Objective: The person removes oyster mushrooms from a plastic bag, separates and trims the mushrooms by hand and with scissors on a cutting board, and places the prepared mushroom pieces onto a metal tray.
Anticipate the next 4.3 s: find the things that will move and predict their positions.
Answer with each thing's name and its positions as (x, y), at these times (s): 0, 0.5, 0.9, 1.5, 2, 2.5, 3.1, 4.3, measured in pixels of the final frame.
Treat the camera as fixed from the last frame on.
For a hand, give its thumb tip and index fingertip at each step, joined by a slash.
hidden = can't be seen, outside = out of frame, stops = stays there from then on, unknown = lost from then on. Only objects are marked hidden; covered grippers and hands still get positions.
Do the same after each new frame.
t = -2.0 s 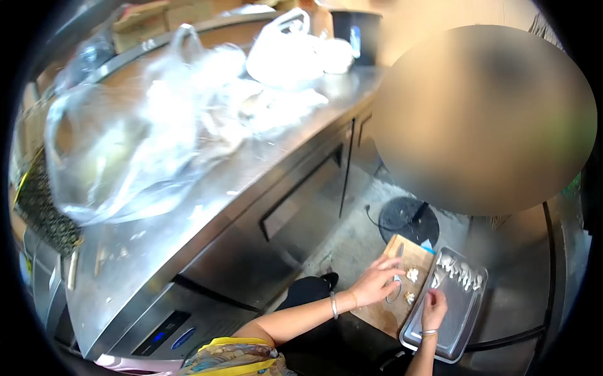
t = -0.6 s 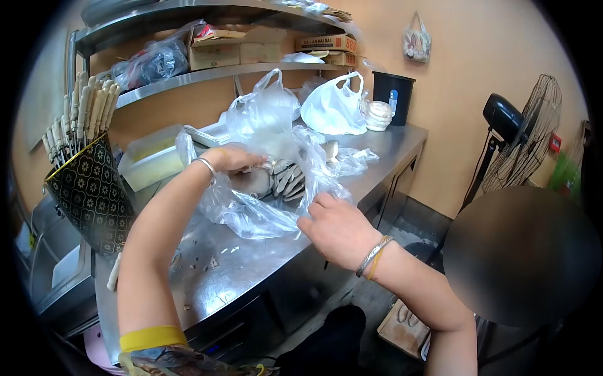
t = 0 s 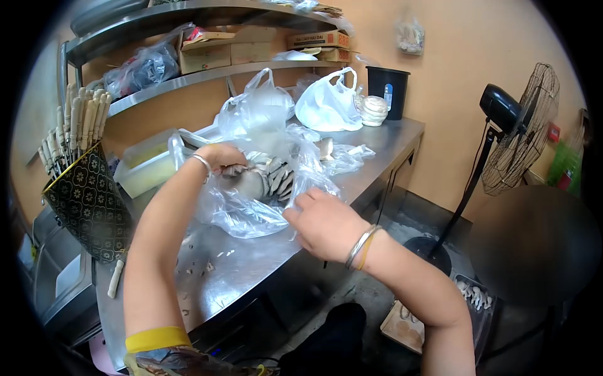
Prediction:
clear plastic bag of mushrooms: (253, 196) (238, 204) (229, 218) (242, 209) (249, 192) (256, 144) stops
oyster mushroom cluster: (247, 181) (238, 174) (247, 187) (224, 179) (248, 111) (480, 194) (430, 331) (399, 307)
left hand: (248, 166)/(241, 168) (241, 150)/(237, 162) (230, 176)/(223, 167) (203, 147)/(210, 151) (189, 195)/(206, 183) (322, 235)/(345, 230) (434, 291)/(444, 305) (390, 318)/(398, 307)
right hand: (301, 230)/(297, 220) (255, 177)/(268, 174) (241, 178)/(227, 169) (238, 172)/(225, 149) (280, 104)/(284, 83) (497, 216)/(485, 212) (446, 331)/(444, 325) (410, 315)/(410, 321)

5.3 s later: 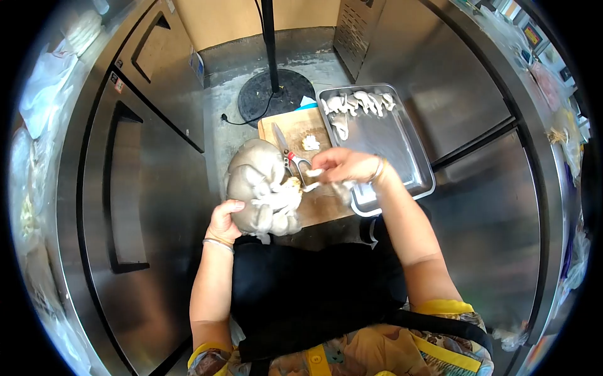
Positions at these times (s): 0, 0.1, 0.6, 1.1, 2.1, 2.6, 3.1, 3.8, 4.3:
oyster mushroom cluster: (262, 188) (244, 182) (231, 158) (228, 161) (222, 164) (243, 164) (248, 163) (261, 182) (263, 177)
red and grey kitchen scissors: (288, 156) (288, 156) (288, 156) (288, 156) (288, 165) (318, 181) (301, 189) (311, 209) (311, 209)
small oyster mushroom sprig: (332, 184) (340, 154) (312, 154) (315, 155) (323, 158) stops
left hand: (235, 202)/(250, 186) (218, 195)/(236, 180) (207, 167)/(223, 153) (223, 172)/(236, 155) (194, 173)/(211, 159) (216, 172)/(234, 158) (217, 171)/(235, 157) (222, 196)/(260, 171) (237, 188)/(262, 168)
right hand: (322, 181)/(317, 178) (332, 154)/(329, 152) (307, 146)/(310, 139) (266, 164)/(265, 153) (297, 183)/(300, 167) (322, 210)/(316, 185) (309, 203)/(312, 186) (285, 185)/(287, 169) (287, 176)/(289, 162)

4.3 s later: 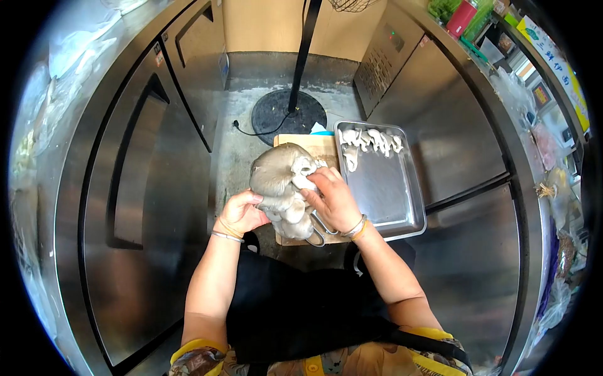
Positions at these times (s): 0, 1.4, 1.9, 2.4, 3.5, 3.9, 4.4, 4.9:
oyster mushroom cluster: (285, 188) (302, 183) (302, 188) (285, 176) (291, 158) stops
red and grey kitchen scissors: (318, 228) (318, 228) (318, 228) (318, 228) (318, 228) (318, 228) (310, 213) (339, 239)
large grey oyster mushroom cap: hidden hidden hidden (373, 135) (349, 195) (305, 220) (271, 204) (287, 202)
left hand: (257, 193)/(282, 180) (284, 187)/(298, 177) (293, 190)/(307, 185) (272, 169)/(284, 166) (303, 172)/(315, 175) (290, 216)/(289, 195) (259, 200)/(263, 187) (283, 203)/(276, 182)
right hand: (306, 192)/(310, 180) (319, 185)/(325, 179) (320, 180)/(321, 171) (363, 153)/(359, 152) (372, 207)/(373, 196) (334, 224)/(338, 210) (313, 224)/(319, 221) (337, 253)/(333, 248)

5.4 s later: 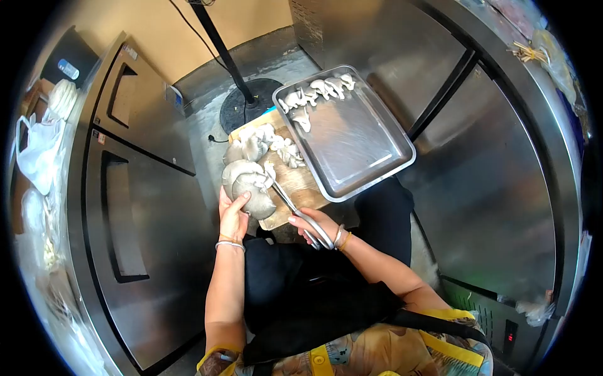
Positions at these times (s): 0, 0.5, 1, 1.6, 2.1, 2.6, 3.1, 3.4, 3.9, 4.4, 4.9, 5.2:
red and grey kitchen scissors: (296, 212) (300, 210) (304, 212) (303, 221) (284, 195) (268, 183) stops
large grey oyster mushroom cap: (251, 189) (258, 189) (265, 189) (242, 181) (231, 193) (246, 193) (264, 205) (296, 137) (291, 133) (271, 143) (256, 158) (256, 158)
smaller grey oyster mushroom cap: hidden hidden hidden hidden hidden hidden (253, 175) (235, 158) (260, 138) (249, 134) stops
left hand: (248, 194)/(237, 174) (258, 196)/(248, 174) (261, 192)/(256, 174) (224, 189)/(230, 181) (214, 197)/(222, 188) (237, 190)/(236, 175) (239, 182)/(254, 178) (227, 160)/(232, 155) (259, 140)/(245, 131) (243, 144)/(267, 137) (257, 162)/(255, 155) (257, 163)/(253, 157)
right hand: (291, 218)/(295, 224) (292, 213)/(296, 222) (292, 220)/(298, 222) (291, 227)/(301, 218) (284, 197)/(285, 193) (272, 186)/(267, 178) (283, 195)/(278, 184) (313, 146)/(315, 136) (308, 140)/(311, 131) (290, 150)/(296, 141) (269, 165)/(278, 159) (274, 160)/(279, 157)

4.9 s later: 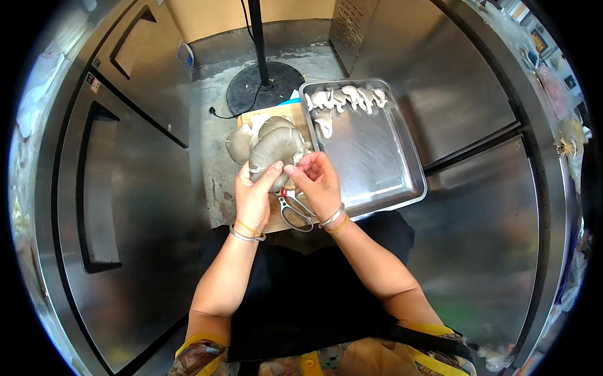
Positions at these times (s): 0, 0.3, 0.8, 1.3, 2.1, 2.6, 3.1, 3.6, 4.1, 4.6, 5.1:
large grey oyster mushroom cap: (276, 156) (275, 156) (256, 149) (283, 157) (269, 157) (248, 153) (263, 157) (292, 175) (284, 189) (281, 191) (281, 166)
narrow oyster mushroom strip: hidden hidden hidden hidden hidden hidden hidden hidden hidden (298, 172) (300, 158)
left hand: (278, 164)/(276, 153) (276, 163)/(272, 154) (260, 157)/(253, 148) (288, 168)/(282, 160) (263, 159)/(259, 148) (242, 154)/(242, 144) (255, 159)/(259, 146) (282, 172)/(286, 155) (286, 175)/(288, 167) (282, 166)/(285, 161) (282, 167)/(279, 149)
right hand: (289, 169)/(301, 165) (294, 164)/(302, 162) (305, 164)/(303, 161) (305, 158)/(304, 162) (293, 172)/(295, 172) (294, 179)/(294, 174) (294, 173)/(290, 158) (299, 172)/(300, 162) (290, 187)/(292, 177) (293, 175)/(294, 167) (296, 170)/(298, 161)

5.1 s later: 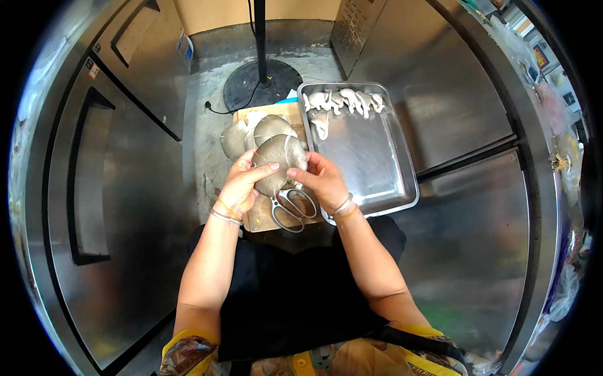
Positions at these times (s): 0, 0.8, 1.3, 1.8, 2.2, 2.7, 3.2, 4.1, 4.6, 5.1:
large grey oyster mushroom cap: (277, 164) (253, 148) (259, 145) (254, 145) (273, 156) (284, 161) (288, 145) (282, 165) (284, 170) (286, 148)
narrow oyster mushroom strip: (298, 158) (338, 132) (315, 116) stops
left hand: (278, 166)/(276, 148) (250, 146)/(248, 136) (253, 143)/(252, 134) (249, 143)/(250, 135) (272, 158)/(269, 140) (282, 156)/(281, 146) (277, 153)/(278, 139) (280, 159)/(281, 150) (281, 158)/(285, 153) (278, 153)/(276, 139)
right hand: (292, 169)/(294, 160) (338, 134)/(340, 135) (312, 114)/(325, 108) (323, 116)/(329, 111) (303, 140)/(302, 133) (291, 159)/(290, 148) (306, 145)/(307, 136) (291, 164)/(290, 155) (293, 162)/(291, 158) (299, 151)/(301, 144)

